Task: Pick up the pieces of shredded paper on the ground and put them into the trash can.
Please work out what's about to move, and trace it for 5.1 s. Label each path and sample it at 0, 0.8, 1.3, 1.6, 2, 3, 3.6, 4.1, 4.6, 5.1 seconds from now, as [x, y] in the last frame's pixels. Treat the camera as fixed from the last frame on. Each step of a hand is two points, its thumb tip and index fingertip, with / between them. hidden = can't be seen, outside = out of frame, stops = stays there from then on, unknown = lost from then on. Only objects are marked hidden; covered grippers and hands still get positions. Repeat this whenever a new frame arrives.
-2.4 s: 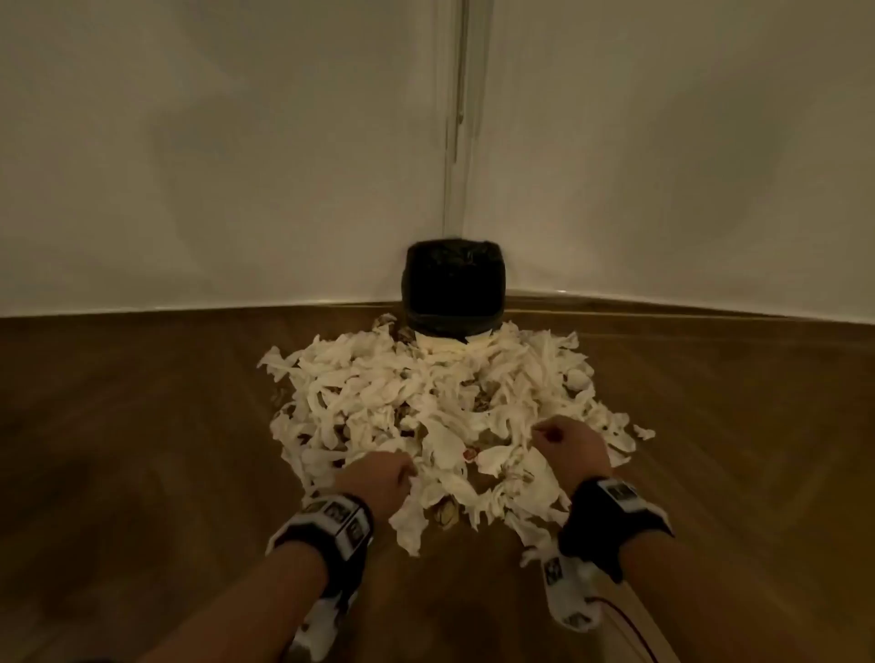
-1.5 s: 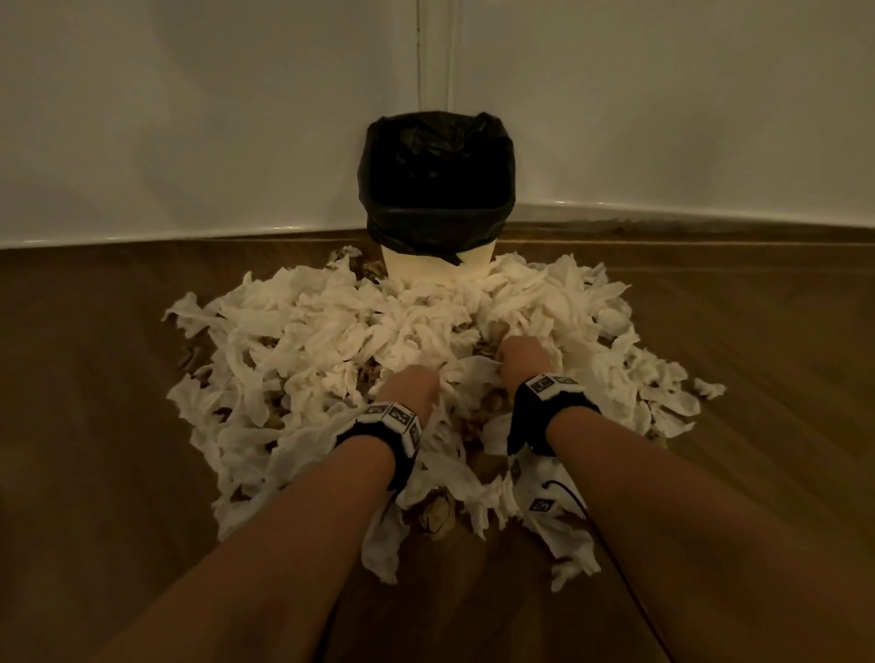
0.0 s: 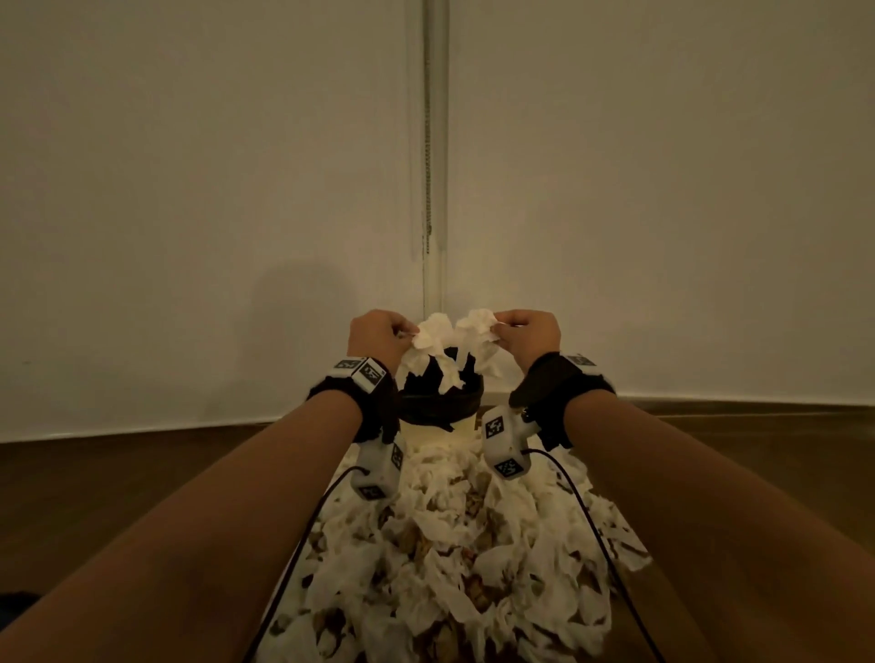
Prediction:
white paper scrap: [432, 342] [426, 368] hidden hidden hidden hidden hidden hidden hidden hidden
white paper scrap: [476, 335] [452, 369] hidden hidden hidden hidden hidden hidden hidden hidden
small white paper scrap: hidden hidden hidden hidden hidden [409, 508] [401, 361] [418, 352] hidden hidden
white and brown paper clump: hidden hidden hidden hidden hidden [517, 518] [488, 373] [452, 358] hidden hidden
left hand: [406, 332]/[413, 330] [413, 364]/[419, 353] [412, 425]/[423, 420] [447, 525]/[454, 527] [478, 607]/[474, 591] [402, 508]/[408, 501] [400, 377]/[390, 367] [414, 355]/[411, 345] [411, 380]/[414, 372] [428, 495]/[433, 496]
right hand: [492, 328]/[487, 320] [458, 365]/[465, 350] [492, 425]/[491, 419] [511, 517]/[511, 515] [506, 554]/[505, 540] [515, 513]/[516, 507] [489, 374]/[478, 366] [456, 354]/[456, 359] [457, 380]/[460, 373] [480, 498]/[478, 498]

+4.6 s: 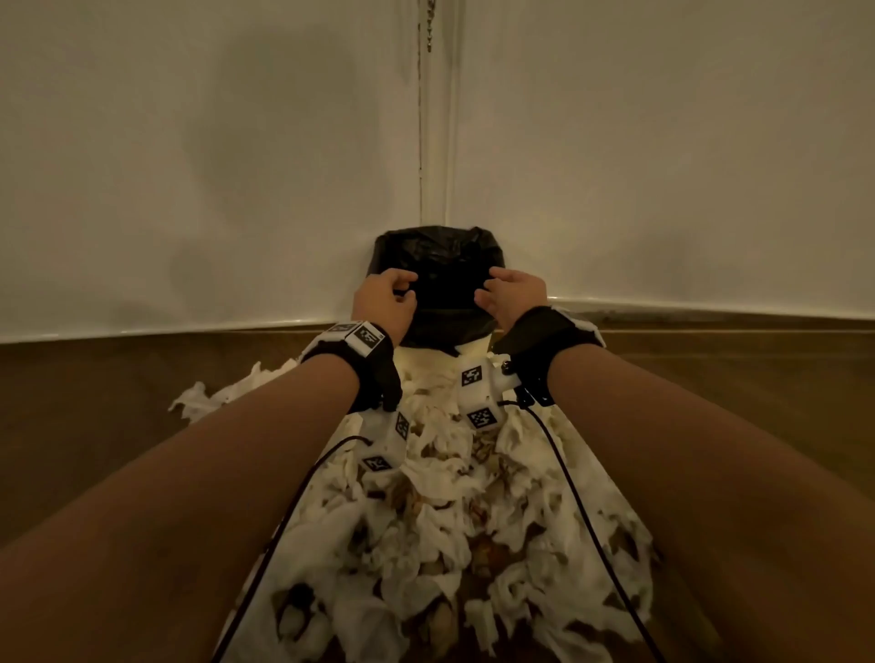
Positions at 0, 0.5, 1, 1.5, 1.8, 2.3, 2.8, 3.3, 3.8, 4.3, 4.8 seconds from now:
crumpled brown paper wad: [440, 626] [440, 626] [441, 613] [443, 600] [444, 592] [449, 485] [441, 288] [430, 271] hidden hidden hidden
white paper scrap: hidden hidden [486, 627] [493, 617] [515, 580] [541, 509] [512, 288] [470, 277] hidden hidden hidden
reddish-brown and white scrap: hidden hidden hidden [489, 562] [489, 562] [489, 562] [489, 562] [489, 562] [489, 562] [489, 562] [487, 539]
left hand: [409, 289]/[414, 275] [434, 458]/[442, 458] [464, 618]/[462, 597] [461, 635]/[466, 622] [454, 621]/[451, 557] [458, 502]/[441, 462] [457, 307]/[436, 260] [440, 274]/[436, 254] [424, 306]/[426, 283] [460, 499]/[472, 494] [500, 564]/[495, 517]
right hand: [480, 289]/[482, 277] [507, 458]/[503, 455] [492, 588]/[502, 574] [497, 617]/[493, 602] [517, 573]/[508, 552] [555, 472]/[523, 466] [525, 287]/[512, 271] [466, 259]/[468, 256] [512, 293]/[508, 288] [518, 484]/[517, 489] [515, 544]/[530, 515]

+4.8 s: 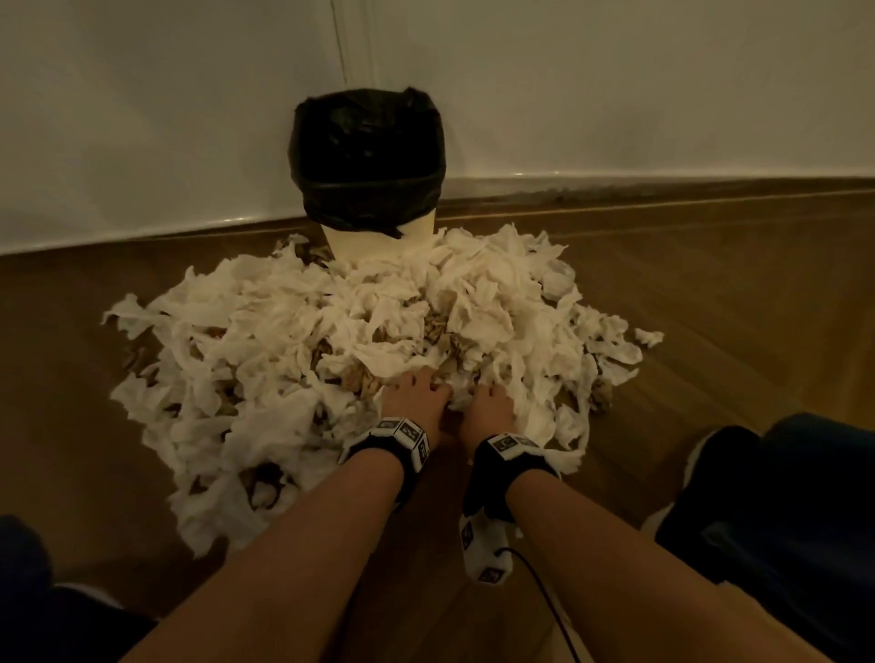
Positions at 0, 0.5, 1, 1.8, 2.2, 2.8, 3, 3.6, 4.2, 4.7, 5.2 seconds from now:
reddish-brown and white scrap: [434, 407] [430, 387] [406, 365] [340, 150] [328, 42] hidden hidden hidden hidden hidden hidden
small white paper scrap: hidden hidden [480, 370] [450, 143] [407, 51] hidden hidden hidden hidden hidden hidden
twisted white paper scrap: hidden hidden hidden hidden hidden hidden hidden hidden hidden [381, 399] [372, 368]
left hand: [447, 427]/[442, 389] [435, 395]/[437, 382] [414, 375]/[406, 351] [337, 145]/[330, 119] [334, 47]/[312, 10] [357, 144]/[333, 123] [361, 173]/[360, 166] [402, 416]/[407, 387] [395, 407]/[401, 396] [372, 395]/[381, 381] [355, 374]/[376, 363]
right hand: [460, 409]/[476, 385] [456, 398]/[453, 375] [485, 377]/[476, 365] [476, 119]/[456, 103] [428, 56]/[416, 17] [433, 154]/[437, 135] [467, 199]/[457, 182] [467, 351]/[457, 348] [436, 335]/[429, 320] [439, 336]/[440, 338] [473, 312]/[473, 309]

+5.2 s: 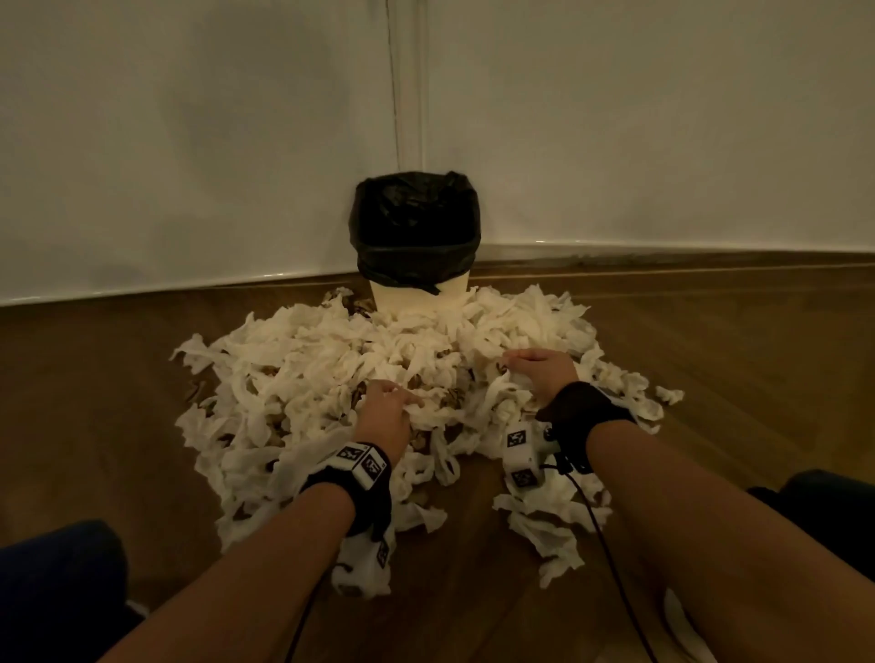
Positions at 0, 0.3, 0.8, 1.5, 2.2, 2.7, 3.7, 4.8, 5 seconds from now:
twisted white paper scrap: [413, 405] [419, 383] [396, 272] [388, 107] [402, 198] hidden hidden hidden hidden
white paper strip with brown scrap: [498, 366] [504, 364] [515, 272] [476, 71] [446, 202] hidden hidden hidden hidden
left hand: [398, 409]/[416, 401] [405, 386]/[421, 370] [393, 271]/[393, 259] [376, 115]/[386, 93] [389, 196]/[388, 189] [407, 212]/[409, 193] [439, 444]/[440, 440] [461, 380]/[468, 376] [446, 377]/[449, 371]
right hand: [505, 359]/[504, 356] [524, 338]/[520, 335] [538, 238]/[528, 245] [512, 16]/[491, 15] [459, 189]/[463, 183] [480, 198]/[478, 206] [481, 422]/[477, 421] [480, 445]/[481, 416] [488, 436]/[484, 422]

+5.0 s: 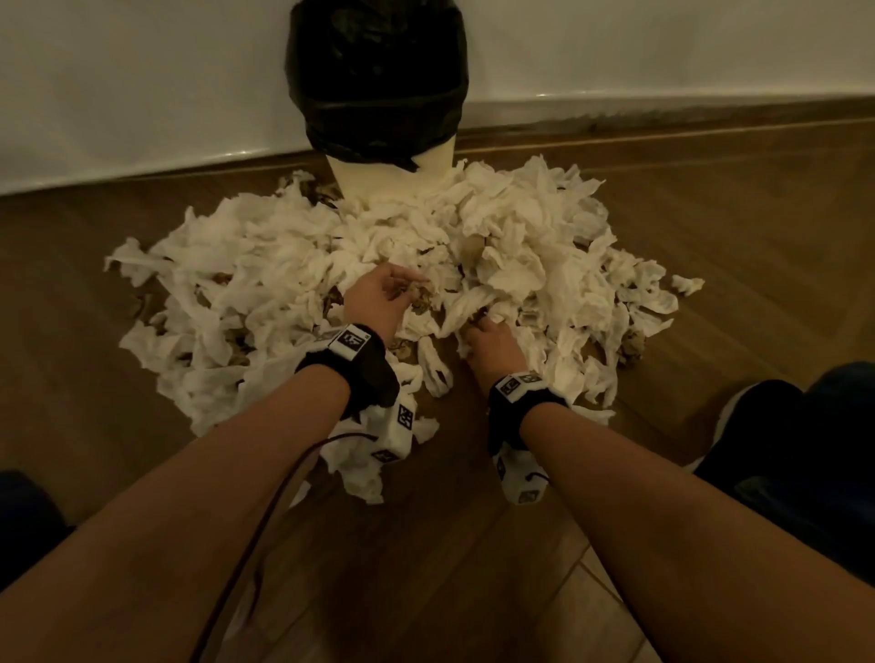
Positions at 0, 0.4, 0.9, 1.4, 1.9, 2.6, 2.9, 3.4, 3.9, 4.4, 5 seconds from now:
brown wad with white paper strip: [421, 295] [407, 290] [372, 282] [318, 150] outside outside outside [310, 24] hidden hidden hidden
crumpled white strip with tan scrap: hidden [494, 305] [498, 298] [506, 168] outside outside outside [378, 52] hidden hidden hidden
left hand: [415, 287]/[418, 280] [403, 284]/[399, 274] [365, 288]/[359, 268] [304, 153]/[312, 123] outside outside outside [300, 6]/outside [289, 58]/[302, 48] [350, 333]/[362, 333] [366, 348]/[368, 319]
right hand: [468, 350]/[464, 334] [491, 326]/[503, 295] [520, 307]/[511, 291] [537, 187]/[520, 162] outside outside outside [396, 40]/[403, 36] [462, 113]/[461, 112] [462, 304]/[454, 311] [414, 371]/[414, 345]

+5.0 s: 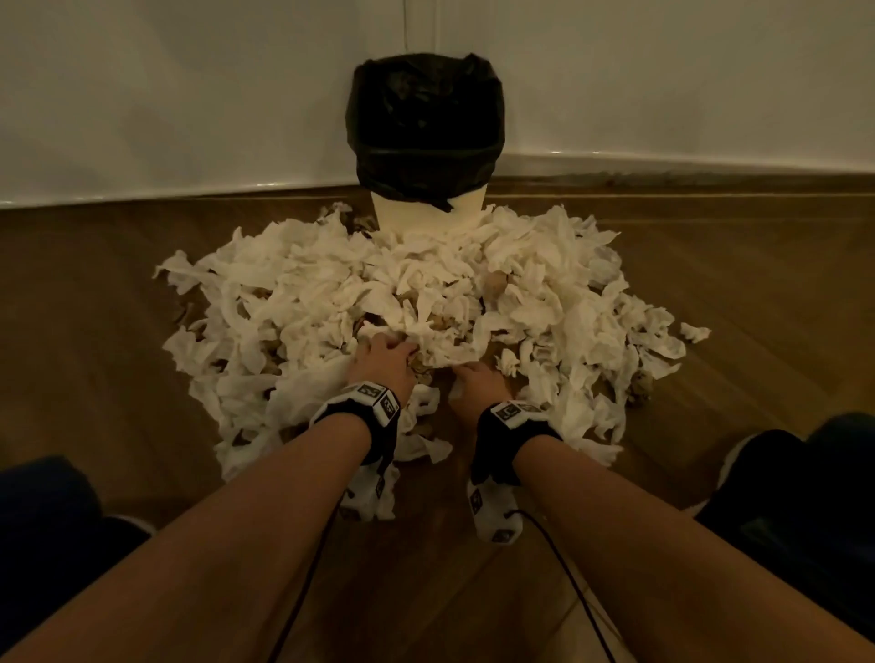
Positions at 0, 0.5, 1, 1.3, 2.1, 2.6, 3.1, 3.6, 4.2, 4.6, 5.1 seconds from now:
crumpled brown paper scrap: hidden hidden [392, 335] [394, 331] [367, 275] [388, 183] [404, 35] [424, 114] hidden hidden hidden
small white paper wad: [507, 362] [506, 359] [491, 376] [487, 383] [510, 310] [531, 216] [489, 74] hidden hidden hidden hidden
left hand: [407, 366]/[410, 339] [394, 355]/[391, 346] [379, 343]/[385, 324] [400, 335]/[383, 317] [385, 304]/[371, 277] [364, 181]/[387, 183] [381, 8]/[386, 10] [417, 105]/[376, 69] [400, 231]/[410, 220] [413, 333]/[420, 332] [424, 385]/[435, 363]
right hand: [451, 391]/[449, 367] [486, 387]/[480, 388] [487, 383]/[478, 379] [487, 390]/[475, 384] [502, 340]/[488, 303] [533, 215]/[518, 210] [487, 55]/[477, 85] [459, 130]/[483, 101] [504, 254]/[503, 244] [475, 345]/[471, 342] [451, 368]/[442, 351]

